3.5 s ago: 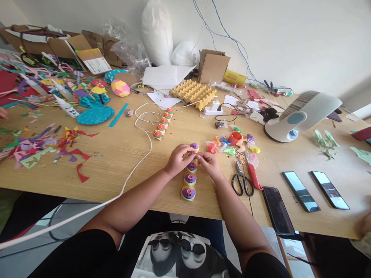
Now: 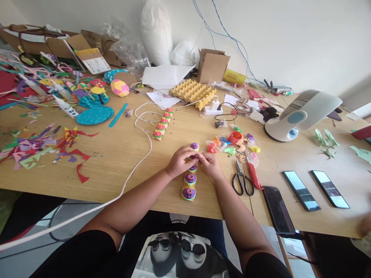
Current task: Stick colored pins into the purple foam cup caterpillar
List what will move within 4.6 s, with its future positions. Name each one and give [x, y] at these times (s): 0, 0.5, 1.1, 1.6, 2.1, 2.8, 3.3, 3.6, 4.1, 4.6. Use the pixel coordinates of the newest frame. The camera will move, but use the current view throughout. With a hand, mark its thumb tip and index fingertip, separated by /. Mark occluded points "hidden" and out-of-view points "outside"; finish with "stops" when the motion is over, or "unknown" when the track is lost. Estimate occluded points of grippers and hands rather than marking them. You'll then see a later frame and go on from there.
right hand: [198, 154]/[200, 164] [196, 157]/[195, 157] [201, 152]/[199, 157] [201, 152]/[200, 156] [198, 153]/[202, 164] [202, 153]/[202, 157] [204, 149]/[204, 161] [202, 151]/[201, 165] [198, 155]/[196, 154] [201, 154]/[201, 154]

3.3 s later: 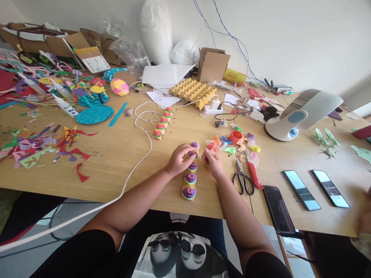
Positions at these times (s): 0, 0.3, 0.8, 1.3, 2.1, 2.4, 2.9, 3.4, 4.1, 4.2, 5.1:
right hand: [205, 148]/[204, 161] [203, 150]/[201, 164] [199, 155]/[196, 153] [202, 153]/[202, 153] [205, 149]/[203, 157] [202, 150]/[201, 157] [202, 151]/[202, 156] [203, 150]/[201, 156] [200, 152]/[201, 161] [203, 150]/[203, 162] [200, 153]/[199, 155]

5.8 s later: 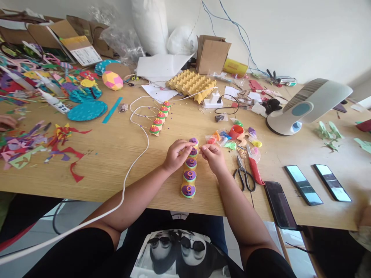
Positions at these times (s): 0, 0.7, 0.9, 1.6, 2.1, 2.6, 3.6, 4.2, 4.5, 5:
left hand: [192, 148]/[196, 145] [197, 154]/[198, 144] [196, 152]/[197, 151] [196, 152]/[198, 148] [196, 152]/[197, 150] [197, 153]/[197, 147] [196, 152]/[197, 150] stops

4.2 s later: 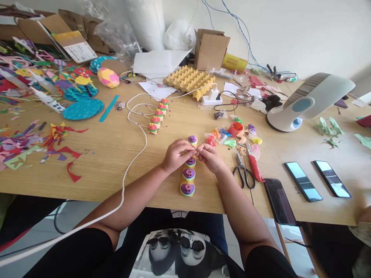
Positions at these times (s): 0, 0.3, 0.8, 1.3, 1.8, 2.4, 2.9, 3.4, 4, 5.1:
left hand: [195, 152]/[195, 151] [195, 151]/[195, 150] [194, 149]/[194, 149] [196, 152]/[195, 146] [194, 150]/[194, 149] [194, 149]/[194, 149] [193, 147]/[193, 147] [194, 147]/[195, 144] [190, 142]/[193, 143] [191, 147]/[191, 140]

